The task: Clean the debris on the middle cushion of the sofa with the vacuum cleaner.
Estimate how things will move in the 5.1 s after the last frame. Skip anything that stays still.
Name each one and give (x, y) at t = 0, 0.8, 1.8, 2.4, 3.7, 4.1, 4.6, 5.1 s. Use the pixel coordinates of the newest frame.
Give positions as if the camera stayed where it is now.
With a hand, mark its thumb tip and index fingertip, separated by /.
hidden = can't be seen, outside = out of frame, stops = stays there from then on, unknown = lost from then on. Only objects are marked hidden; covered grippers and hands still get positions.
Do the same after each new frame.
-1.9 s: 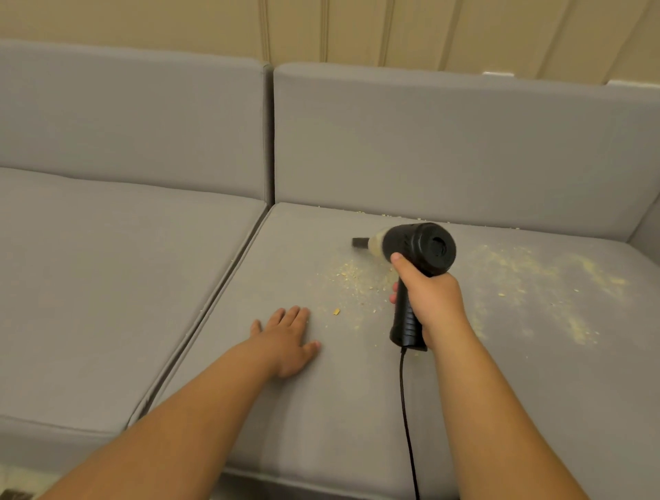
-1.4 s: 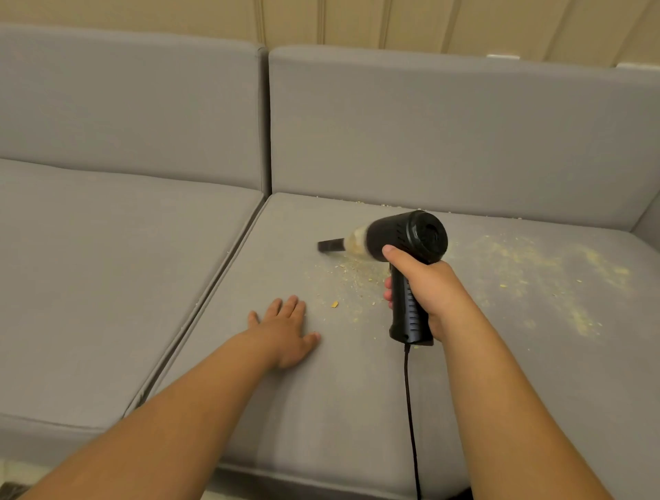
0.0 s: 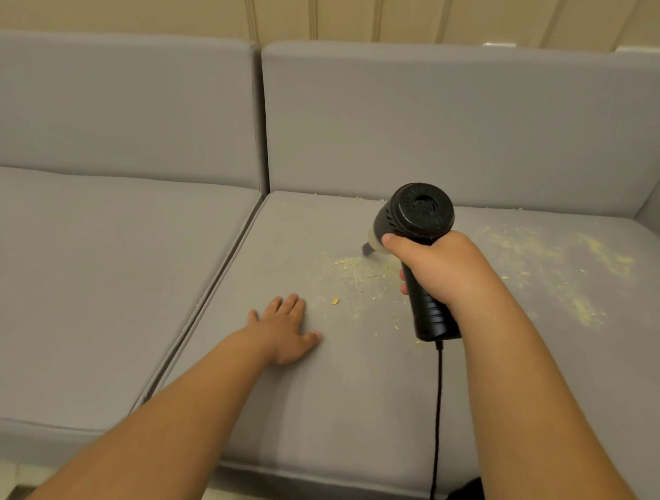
black handheld vacuum cleaner: (416, 229) (384, 238) (413, 264) (387, 272) (455, 286) (405, 297) (383, 292) (447, 307)
left hand: (320, 330)/(301, 296) (321, 329)/(301, 295) (311, 347)/(293, 311) (311, 366)/(293, 325) (320, 365)/(300, 325) (322, 367)/(301, 326) (315, 366)/(296, 326) (332, 382)/(318, 343)
right hand: (386, 236)/(395, 251) (353, 243)/(362, 263) (378, 266)/(387, 283) (354, 276)/(364, 293) (416, 290)/(428, 304) (365, 311)/(379, 325) (348, 299)/(358, 320) (400, 320)/(413, 332)

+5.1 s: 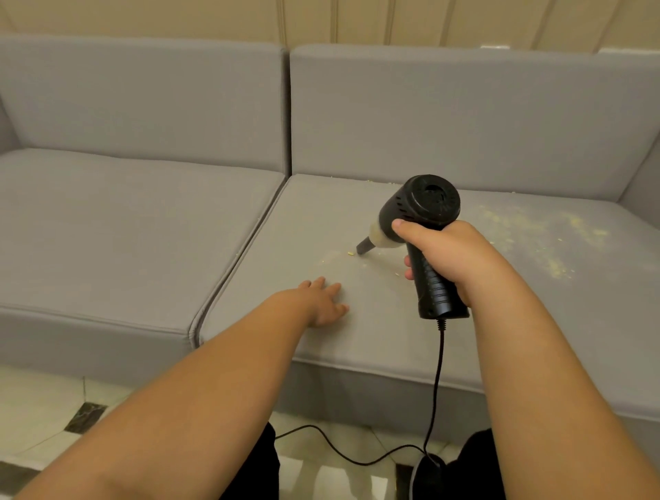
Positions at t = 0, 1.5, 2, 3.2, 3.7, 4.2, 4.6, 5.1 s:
black handheld vacuum cleaner: (424, 216) (364, 229) (348, 227) (409, 268) (443, 231) (474, 257) (508, 267) (528, 275)
left hand: (345, 304)/(334, 282) (332, 332)/(324, 301) (310, 329)/(304, 297) (355, 343)/(350, 300) (373, 313)/(367, 280) (403, 331)/(397, 293) (420, 339)/(414, 300) (431, 341)/(424, 303)
right hand: (393, 224)/(402, 238) (334, 240)/(347, 256) (322, 232)/(331, 246) (377, 282)/(386, 296) (413, 239)/(420, 253) (440, 268)/(447, 284) (474, 274)/(480, 295) (492, 284)/(497, 304)

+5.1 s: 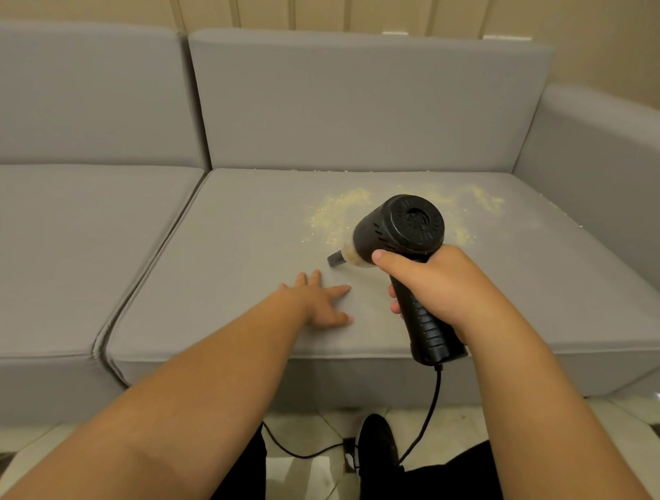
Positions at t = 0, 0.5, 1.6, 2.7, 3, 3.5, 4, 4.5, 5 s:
black handheld vacuum cleaner: (403, 242) (357, 247) (380, 176) (388, 180) (379, 174) (386, 179) (390, 173) (378, 175) (370, 176)
left hand: (351, 317)/(345, 282) (328, 308)/(324, 276) (321, 257)/(307, 227) (320, 256)/(299, 232) stops
right hand: (374, 254)/(383, 272) (340, 267)/(343, 270) (364, 182)/(367, 187) (369, 181)/(374, 189) (362, 177)/(367, 184) (368, 180)/(373, 186) (372, 177)/(378, 180) (360, 178)/(364, 185) (350, 180)/(356, 187)

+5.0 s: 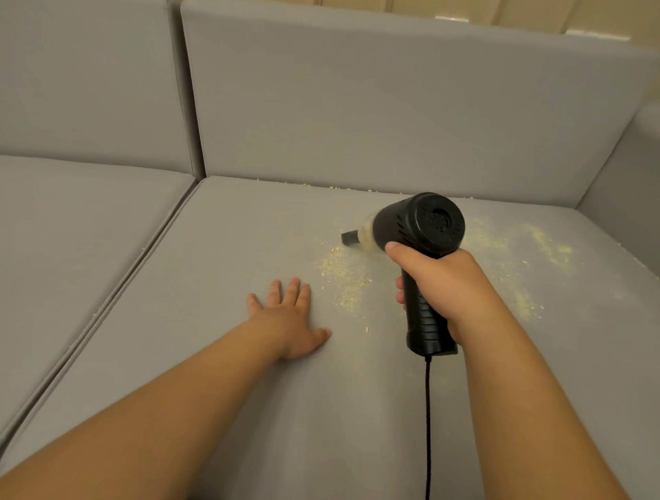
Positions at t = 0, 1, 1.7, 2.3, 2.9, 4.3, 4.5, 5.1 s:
black handheld vacuum cleaner: (423, 241) (414, 237) (448, 233) (429, 236) (440, 231) (425, 240) (420, 238) (441, 297)
left hand: (328, 327)/(305, 282) (328, 327)/(306, 282) (329, 326)/(305, 281) (329, 326)/(306, 282) (329, 326)/(305, 282) (329, 326)/(305, 281) (330, 325)/(305, 280) (332, 364)/(305, 315)
right hand: (389, 245)/(397, 255) (380, 244)/(388, 253) (412, 236)/(421, 246) (394, 247)/(404, 257) (401, 240)/(411, 251) (390, 253)/(399, 269) (385, 251)/(393, 264) (402, 311)/(410, 322)

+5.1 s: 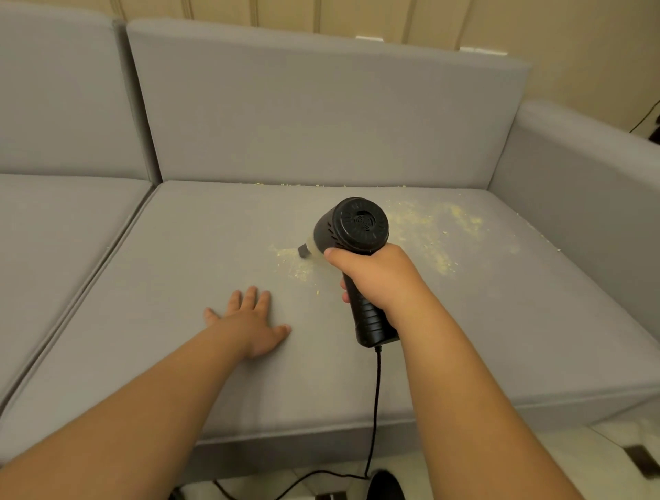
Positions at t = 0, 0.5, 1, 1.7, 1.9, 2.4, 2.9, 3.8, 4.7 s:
black handheld vacuum cleaner: (354, 240) (362, 277) (353, 282) (366, 273) (373, 267) (373, 274) (339, 263) (311, 255) (372, 281)
left hand: (289, 322)/(265, 288) (295, 341)/(272, 304) (307, 341)/(287, 306) (306, 344)/(286, 307) (306, 345)/(286, 308) (308, 349)/(287, 311) (301, 345)/(284, 308) (280, 335)/(276, 302) (313, 356)/(303, 320)
right hand: (327, 253)/(335, 262) (335, 291)/(341, 298) (324, 291)/(332, 302) (337, 285)/(343, 302) (342, 279)/(347, 294) (346, 282)/(351, 296) (312, 265)/(319, 279) (285, 266)/(292, 275) (343, 298)/(353, 307)

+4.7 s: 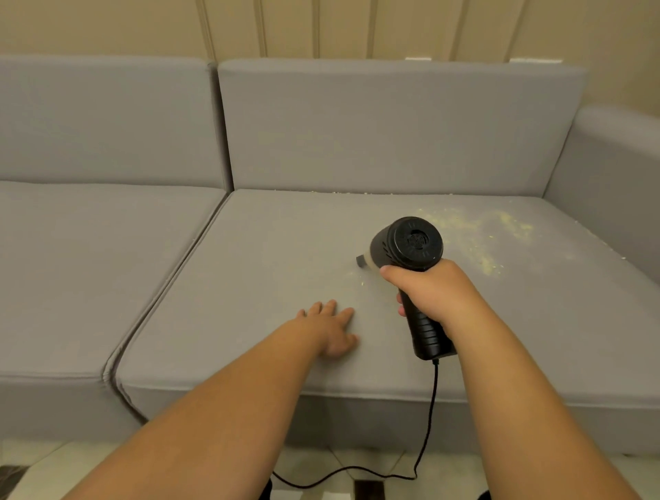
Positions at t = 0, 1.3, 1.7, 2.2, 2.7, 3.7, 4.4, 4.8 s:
black handheld vacuum cleaner: (409, 258) (435, 273) (492, 230) (479, 199) (462, 197) (452, 190) (463, 217) (462, 215)
left hand: (356, 333)/(348, 304) (401, 335)/(397, 304) (406, 310)/(396, 278) (406, 288)/(382, 255) (404, 285)/(384, 257) stops
right hand: (384, 271)/(392, 280) (412, 297)/(427, 288) (470, 246)/(474, 256) (458, 202)/(464, 208) (444, 199)/(448, 207) (434, 193)/(439, 199) (443, 220)/(447, 227) (443, 219)/(446, 227)

